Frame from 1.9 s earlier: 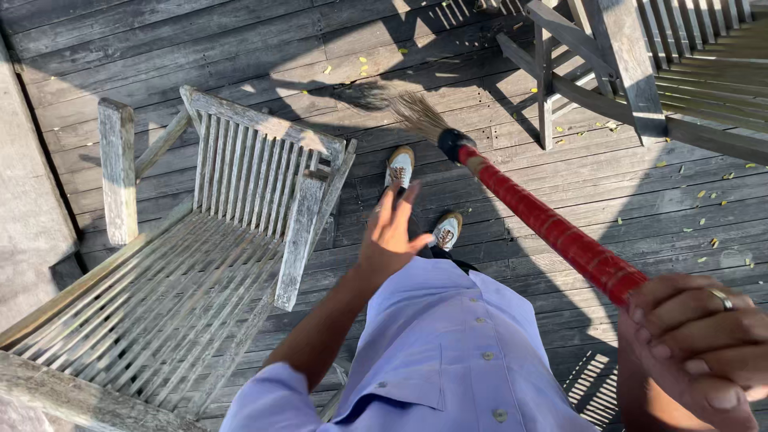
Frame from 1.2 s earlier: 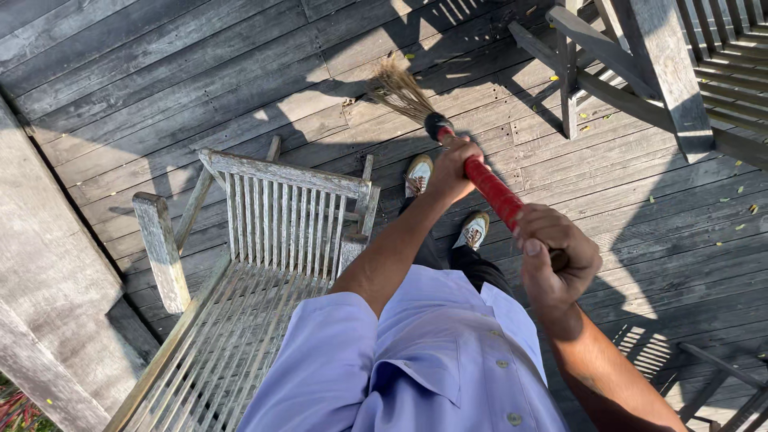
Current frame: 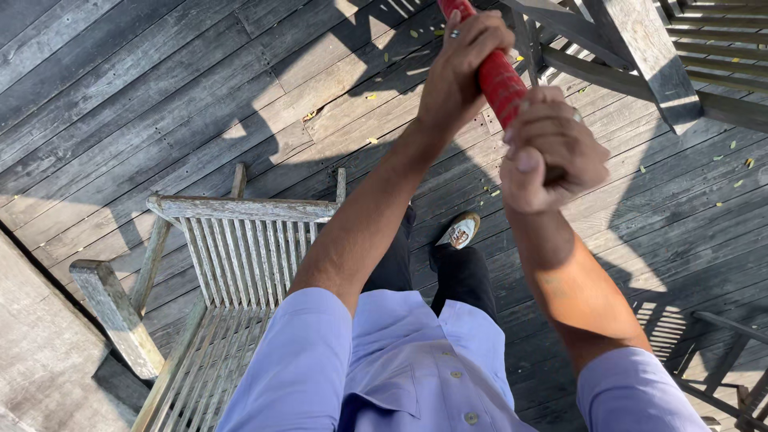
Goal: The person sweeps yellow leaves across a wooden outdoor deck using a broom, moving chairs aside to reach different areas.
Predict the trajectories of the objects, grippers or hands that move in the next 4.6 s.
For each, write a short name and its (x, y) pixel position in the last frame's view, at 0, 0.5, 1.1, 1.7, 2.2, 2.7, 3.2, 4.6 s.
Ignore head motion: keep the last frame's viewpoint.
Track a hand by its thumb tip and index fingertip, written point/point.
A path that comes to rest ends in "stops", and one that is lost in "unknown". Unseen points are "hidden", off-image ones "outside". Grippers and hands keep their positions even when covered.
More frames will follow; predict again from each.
red-handled straw broom: (494, 72) (512, 99) (514, 69) (448, 58) (460, 117) (480, 88) (584, 192) (528, 278)
left hand: (509, 74)/(508, 54) (564, 144)/(559, 118) (568, 104)/(561, 87) (523, 104)/(511, 81) (502, 156)/(500, 139) (506, 117)/(506, 102) (604, 245)/(620, 219) (551, 305)/(558, 281)
right hand: (529, 145)/(522, 155) (653, 246)/(625, 252) (622, 179)/(605, 194) (572, 193)/(555, 203) (553, 198)/(537, 216) (587, 184)/(561, 197) outside outside

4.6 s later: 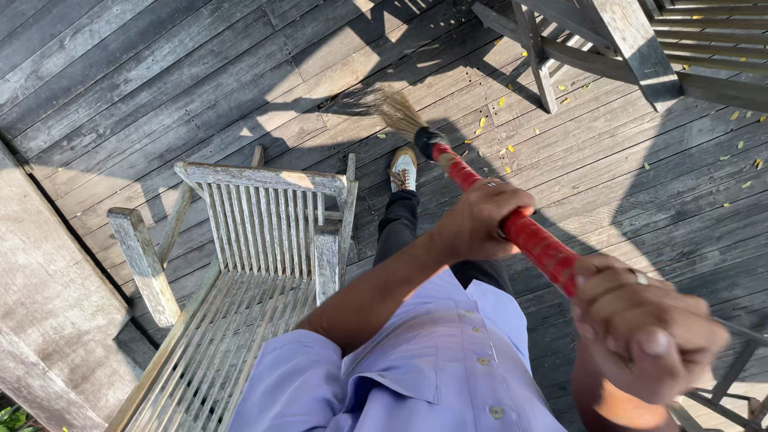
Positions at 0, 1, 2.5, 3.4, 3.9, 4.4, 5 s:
red-handled straw broom: (492, 204) (686, 315) (737, 348) (677, 409) outside outside outside
left hand: (520, 241)/(524, 217) (644, 298)/(656, 295) (680, 351)/(697, 345) (602, 394)/(618, 391) (737, 358)/(748, 359) outside outside
right hand: (642, 331)/(615, 338) outside outside outside outside outside outside

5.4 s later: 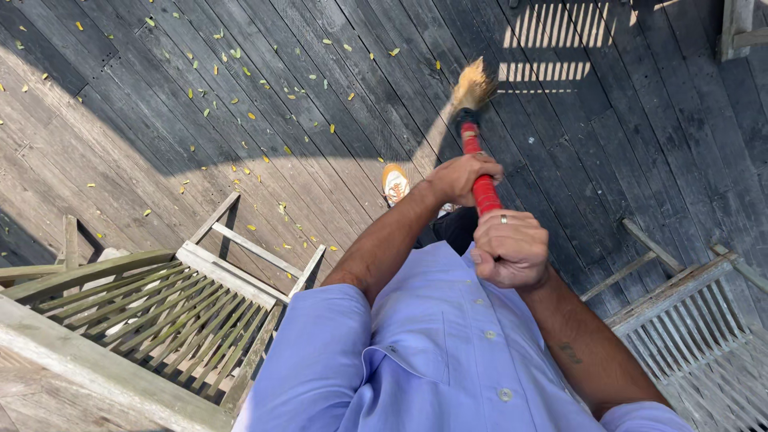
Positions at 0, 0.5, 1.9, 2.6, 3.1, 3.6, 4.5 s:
red-handled straw broom: (480, 178) (358, 55) (309, 191) (111, 100) (154, 72) (204, 82) outside
left hand: (486, 199)/(490, 182) (405, 89)/(398, 73) (337, 170)/(328, 171) (166, 58)/(148, 59) (215, 48)/(201, 51) (255, 63)/(244, 61) (365, 11)/outside
right hand: (464, 247)/(482, 256) (518, 95)/(504, 125) (267, 113)/(307, 126) outside/(74, 18) (51, 22)/(125, 52) outside outside

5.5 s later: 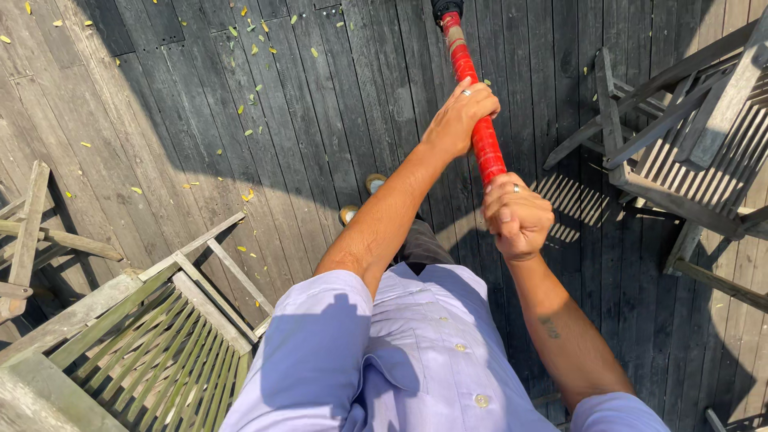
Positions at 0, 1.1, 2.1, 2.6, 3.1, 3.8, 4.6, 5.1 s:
red-handled straw broom: (473, 102) (208, 218) (154, 395) (188, 404) (97, 342) (84, 359) (31, 282) (25, 329)
slatted wooden folding armchair: (150, 348) (221, 416) outside stops
left hand: (486, 122)/(491, 111) outside outside (229, 350)/(222, 357) (160, 272)/(145, 280) (157, 297)/(142, 302) (99, 261)/(83, 260) (99, 300)/(92, 300)
right hand: (505, 207)/(499, 225) (211, 125)/(252, 142) (51, 346)/(124, 344) outside/(171, 416) outside outside outside/(24, 355) outside/(2, 342)

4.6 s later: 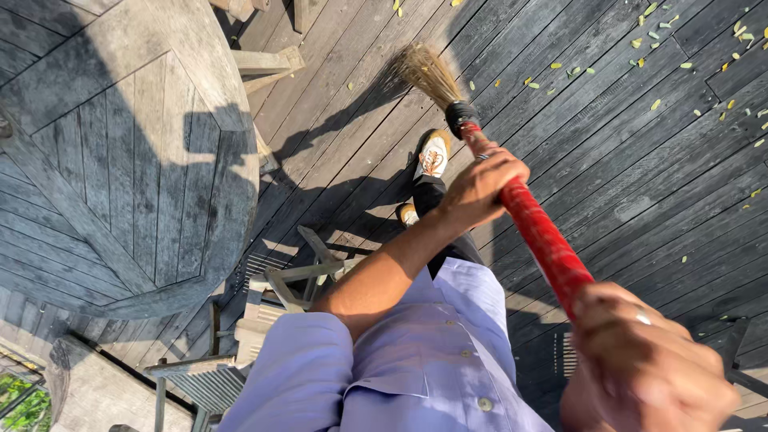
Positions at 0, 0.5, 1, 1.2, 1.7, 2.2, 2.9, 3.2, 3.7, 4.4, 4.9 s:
red-handled straw broom: (504, 182) (366, 149) (618, 147) (492, 216) (737, 150) (602, 98) outside outside outside (621, 166) (701, 274)
left hand: (507, 189)/(511, 181) (379, 151)/(379, 147) (609, 163)/(616, 153) (493, 214)/(497, 208) (679, 173)/(691, 165) (580, 110)/(581, 104) outside outside (652, 23)/(673, 9) (546, 162)/(561, 157) (592, 246)/(609, 244)
right hand: (607, 363)/(597, 362) (427, 189)/(442, 216) (749, 399)/(732, 409) (654, 281)/(631, 318) outside (669, 197)/(644, 245) outside unknown

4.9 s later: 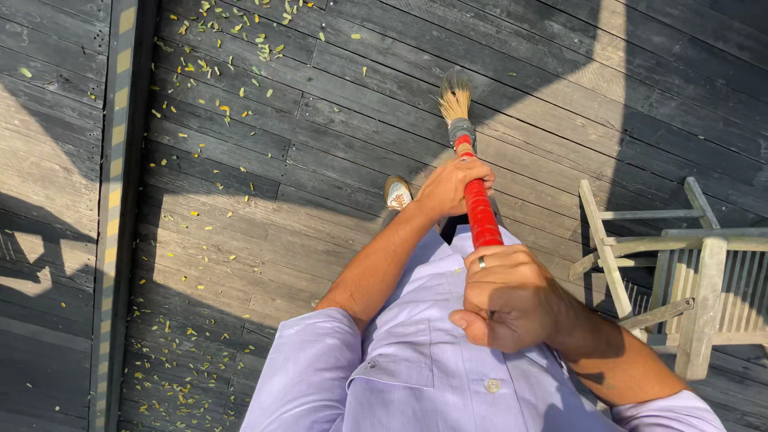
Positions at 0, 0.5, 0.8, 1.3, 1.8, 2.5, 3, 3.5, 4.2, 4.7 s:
red-handled straw broom: (473, 186) (419, 89) (623, 98) (360, 44) (263, 283) (72, 427) outside outside outside outside
left hand: (484, 192)/(478, 181) (426, 116)/(418, 109) (608, 144)/(601, 128) (388, 68)/(378, 56) (308, 245)/(296, 243) (112, 360)/(104, 364) outside outside outside outside
right hand: (456, 316)/(495, 315) (518, 193)/(551, 192) (598, 169)/(624, 180) (548, 29)/(524, 87) (248, 262)/(275, 243) outside outside outside outside outside

